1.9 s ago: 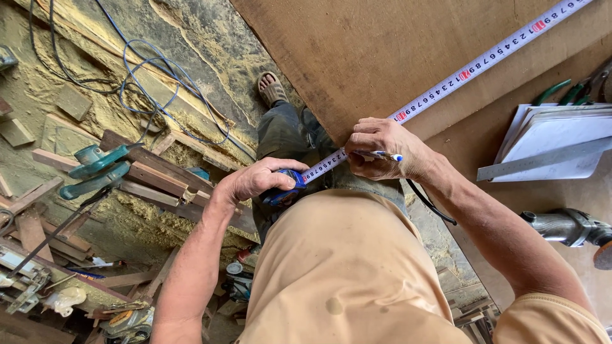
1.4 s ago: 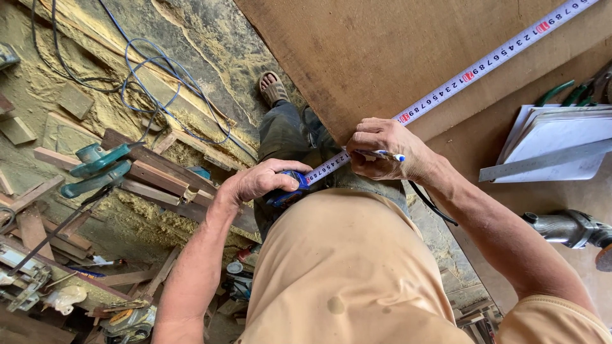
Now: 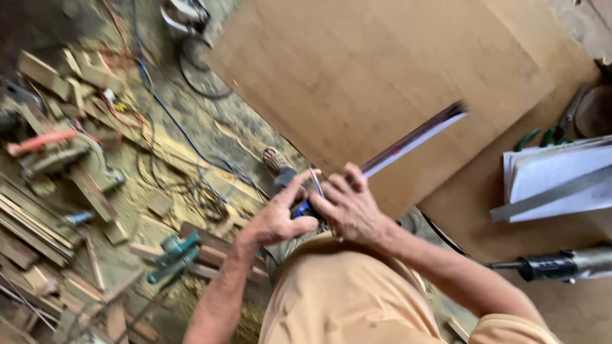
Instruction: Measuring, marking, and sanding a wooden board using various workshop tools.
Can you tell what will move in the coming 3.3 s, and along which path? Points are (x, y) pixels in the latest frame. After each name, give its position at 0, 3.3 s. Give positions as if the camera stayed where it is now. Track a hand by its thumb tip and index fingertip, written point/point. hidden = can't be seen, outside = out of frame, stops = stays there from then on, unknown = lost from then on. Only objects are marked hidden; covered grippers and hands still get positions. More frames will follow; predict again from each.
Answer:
blue and white pen: (317, 184) outside
left hand: (313, 228)/(313, 173) outside
right hand: (320, 201)/(314, 191) outside

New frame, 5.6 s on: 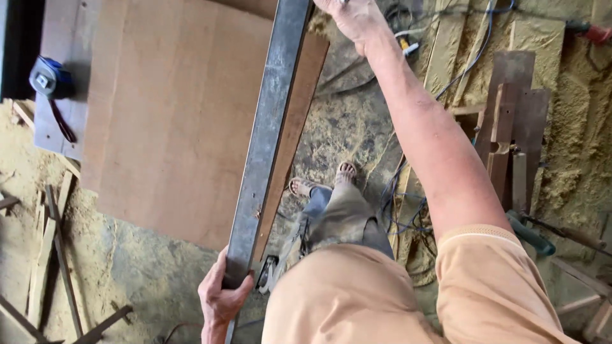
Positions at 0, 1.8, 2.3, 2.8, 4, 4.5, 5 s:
long metal straightedge: (267, 134) (280, 166) (287, 170) (287, 156) (293, 115) stops
left hand: (247, 276)/(229, 250) (267, 261)/(241, 242) (268, 256)/(244, 242) (271, 257)/(240, 236) (294, 149)/(293, 123) stops
right hand: (313, 2)/outside (309, 58)/(314, 49) unknown

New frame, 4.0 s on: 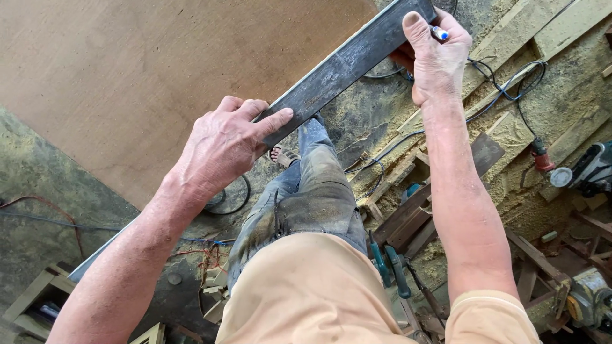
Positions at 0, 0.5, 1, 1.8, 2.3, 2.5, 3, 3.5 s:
blue and white pen: (438, 32) (439, 32) (438, 31) (317, 155) (446, 53) (427, 72) (392, 81) (344, 125)
long metal straightedge: (295, 105) (291, 107) (292, 106) (276, 122) (279, 121) (279, 122) (280, 117) (268, 125)
left hand: (272, 143)/(289, 113) (269, 137)/(290, 111) (269, 137)/(289, 111) (263, 129)/(290, 111) (263, 136)/(291, 110) (262, 132)/(289, 110) (268, 137)/(289, 110) (251, 134)/(290, 106)
right hand: (406, 14)/(409, 13) (407, 13)/(410, 12) (406, 9)/(416, 24) (293, 150)/(290, 145) (420, 39)/(417, 40) (409, 52)/(407, 61) (365, 81)/(356, 95) (337, 109)/(331, 128)

